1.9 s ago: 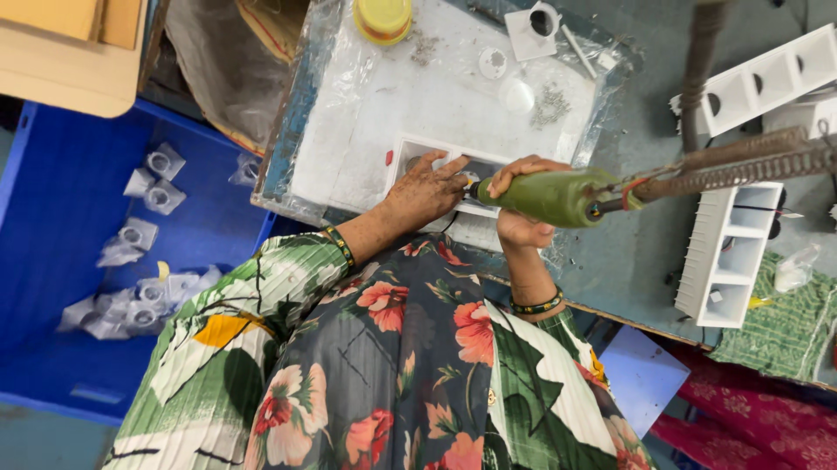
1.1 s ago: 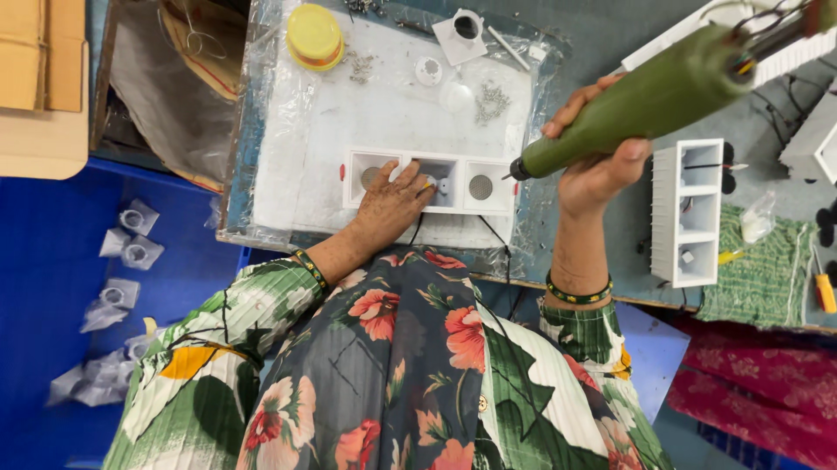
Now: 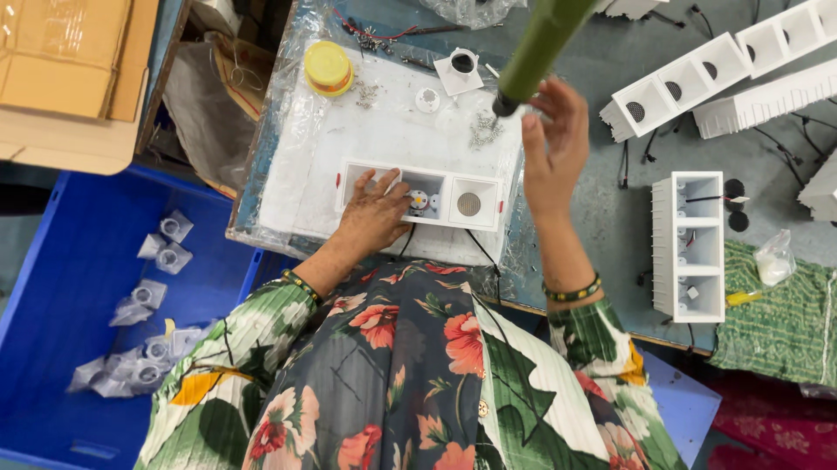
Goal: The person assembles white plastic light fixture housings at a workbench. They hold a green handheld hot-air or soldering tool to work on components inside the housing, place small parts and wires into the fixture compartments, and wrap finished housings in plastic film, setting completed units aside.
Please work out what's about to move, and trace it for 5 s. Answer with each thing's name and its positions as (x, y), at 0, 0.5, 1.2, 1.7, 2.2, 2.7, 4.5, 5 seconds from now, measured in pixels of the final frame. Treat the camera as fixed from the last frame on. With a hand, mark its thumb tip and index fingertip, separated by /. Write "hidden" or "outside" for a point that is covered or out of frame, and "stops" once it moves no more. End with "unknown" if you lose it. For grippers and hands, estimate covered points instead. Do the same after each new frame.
green electric screwdriver: (539, 46) hidden hidden (558, 73) hidden hidden hidden hidden
left hand: (406, 230)/(407, 203) (407, 238)/(416, 215) (408, 247)/(421, 221) (402, 243)/(411, 214) (381, 236)/(400, 211) (364, 221)/(379, 216) unknown
right hand: (526, 122)/(542, 94) (442, 222)/(450, 200) (529, 424)/(507, 389) (499, 307)/(496, 301) (368, 224)/(368, 213) (394, 256)/(398, 247) (406, 289)/(386, 276) (445, 313)/(434, 305)

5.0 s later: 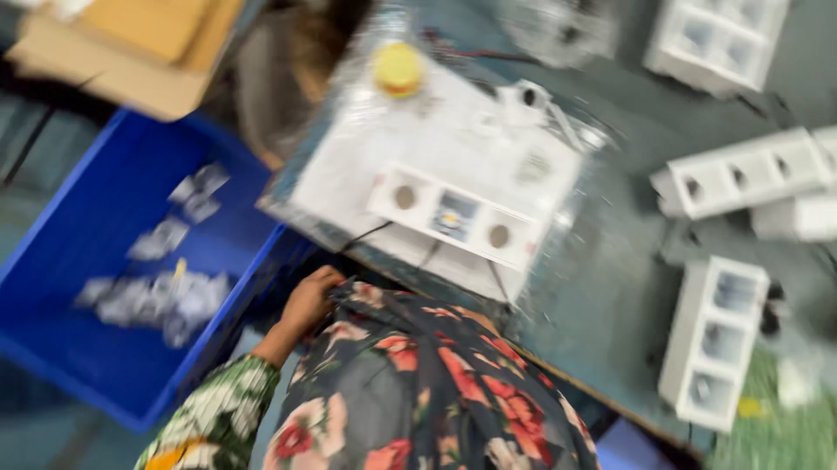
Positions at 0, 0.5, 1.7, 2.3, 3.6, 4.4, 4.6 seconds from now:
white square reflector: hidden hidden (190, 285) (190, 285) (190, 285) (206, 282) (225, 285)
white square reflector: hidden (295, 216) (295, 216) (295, 216) (300, 216) (312, 219) (320, 221)
white square reflector: hidden (277, 193) (277, 193) (277, 193) (277, 193) (293, 190) (300, 199)
left hand: (336, 297)/(347, 282) (321, 301)/(317, 293) (281, 367)/(288, 376) (278, 356)/(278, 350) (218, 337)/(218, 326) (206, 290)/(208, 281) (221, 292)/(220, 282)
right hand: (437, 334)/(427, 323) (500, 318)/(498, 316) (302, 206)/(320, 196) (304, 199)/(325, 189) (293, 222)/(298, 188) (304, 218)/(297, 185) (310, 218)/(307, 196)

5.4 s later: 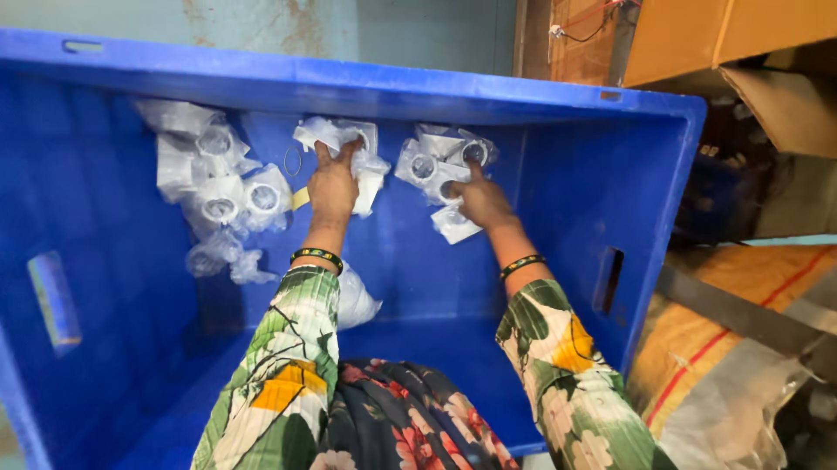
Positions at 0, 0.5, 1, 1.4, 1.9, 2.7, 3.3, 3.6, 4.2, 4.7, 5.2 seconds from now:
white square reflector: (366, 183) (364, 258) (377, 396) outside outside outside outside outside outside outside outside
white square reflector: (455, 223) (428, 310) outside outside outside outside stops
white square reflector: (449, 187) (435, 267) (525, 412) outside outside outside stops
left hand: (363, 166)/(364, 116) (372, 236)/(376, 203) (395, 377)/(398, 329) outside outside outside outside outside outside outside outside
right hand: (457, 205)/(441, 186) (424, 293)/(416, 266) (488, 437)/(506, 410) outside outside outside outside outside outside outside outside

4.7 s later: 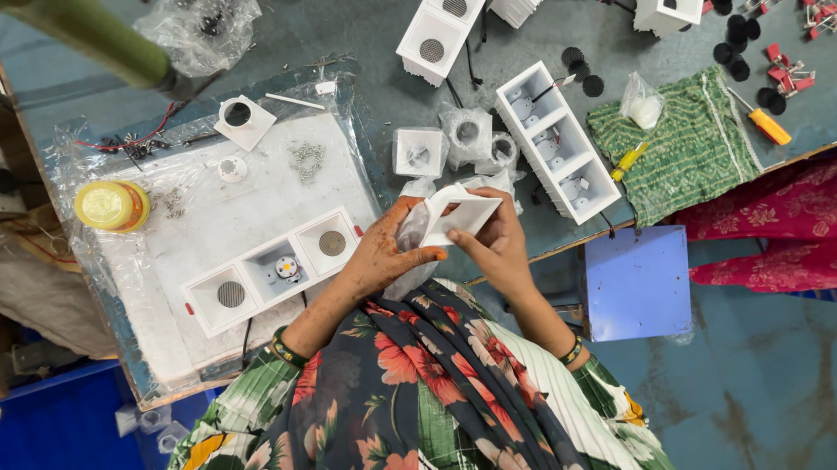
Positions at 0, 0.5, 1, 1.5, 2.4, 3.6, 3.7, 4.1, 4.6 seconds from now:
white square reflector: (458, 217) (457, 224) (455, 224) (446, 212) (369, 102) (371, 112) stops
white square reflector: hidden hidden hidden hidden (416, 208) (411, 210) (410, 211) (428, 186) (436, 186)
white square reflector: (493, 193) (493, 193) (493, 193) (493, 193) (481, 186) (470, 171) stops
clear plastic wrappers: (411, 255) (413, 239) (411, 235) (416, 267) (352, 155) (312, 172) (310, 178) (370, 242) (374, 244)
left hand: (442, 256)/(432, 209) (446, 264)/(434, 220) (445, 263)/(432, 223) (435, 248)/(432, 226) (377, 120)/(363, 113) (320, 160)/(306, 144) (312, 176)/(299, 158) (382, 208)/(381, 177) (401, 206)/(402, 177)
right hand: (459, 231)/(472, 199) (556, 191)/(536, 187) (453, 257)/(451, 231) (523, 221)/(506, 237) (439, 203)/(441, 187) (416, 218)/(426, 191) (414, 212)/(418, 192) (470, 174)/(431, 178) (479, 176)/(434, 183)

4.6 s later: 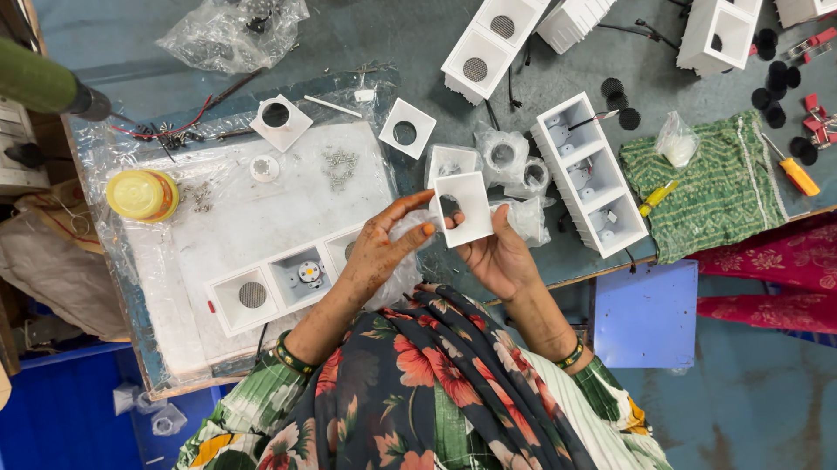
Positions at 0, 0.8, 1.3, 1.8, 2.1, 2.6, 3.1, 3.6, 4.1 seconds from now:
white square reflector: (463, 209) (461, 221) (439, 230) (450, 225) stops
white square reflector: (452, 162) (452, 162) (453, 170) (446, 150) (430, 167) (445, 221) (465, 237) (530, 264) (455, 188)
clear plastic wrappers: (400, 264) (398, 268) hidden hidden hidden (401, 274) (399, 239) (398, 271) (407, 247)
left hand: (431, 231)/(432, 198) (426, 226)/(433, 203) (430, 193)/(437, 168) (422, 166)/(415, 160) (408, 185)/(400, 182) (417, 216)/(420, 225) (382, 204)/(388, 209) (411, 239)/(408, 229) (436, 198)/(433, 203)
right hand: (508, 204)/(462, 205) (533, 212)/(472, 206) (453, 230)/(448, 215) (515, 379)/(507, 379) (551, 444)/(542, 421) (474, 238)/(481, 221) (480, 238)/(480, 209) (509, 251)/(490, 235) (473, 235)/(473, 215)

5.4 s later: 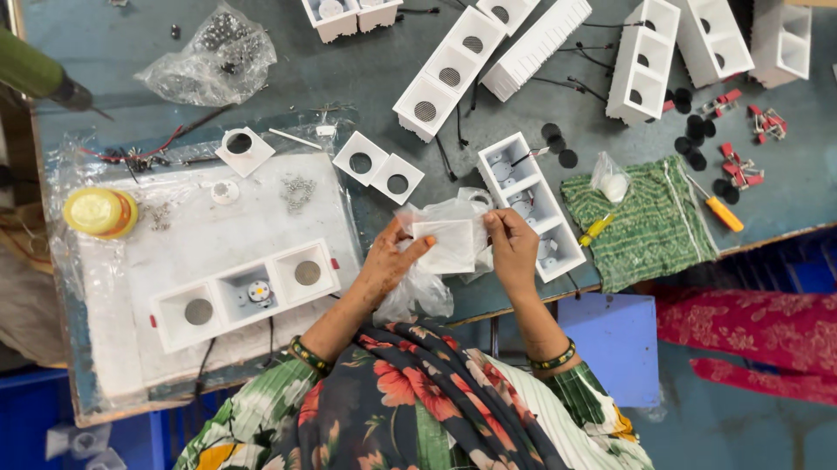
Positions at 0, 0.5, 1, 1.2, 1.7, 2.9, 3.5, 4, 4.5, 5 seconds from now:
white square reflector: (446, 245) (433, 237) (435, 239) (442, 237) (451, 231) (447, 241) (431, 240) (443, 235) (429, 195) (433, 193)
clear plastic wrappers: (416, 294) (435, 293) (378, 256) (331, 258) (413, 295) (425, 297) (420, 306) (422, 299) (423, 276) (419, 292)
left hand: (432, 242)/(425, 223) (414, 240)/(410, 225) (336, 230)/(348, 234) (314, 235)/(307, 225) (415, 264)/(412, 249) (450, 270)/(422, 251) (423, 267)/(423, 250) (434, 268)/(420, 242) (424, 292)/(407, 292) (419, 290)/(413, 273)
right hand: (490, 215)/(485, 221) (451, 253)/(450, 236) (455, 242)/(444, 229) (467, 241)/(452, 224) (475, 239)/(465, 210) (466, 226)/(444, 217) (482, 217)/(469, 214) (471, 216)/(465, 210) (446, 185)/(443, 178) (456, 238)/(460, 219)

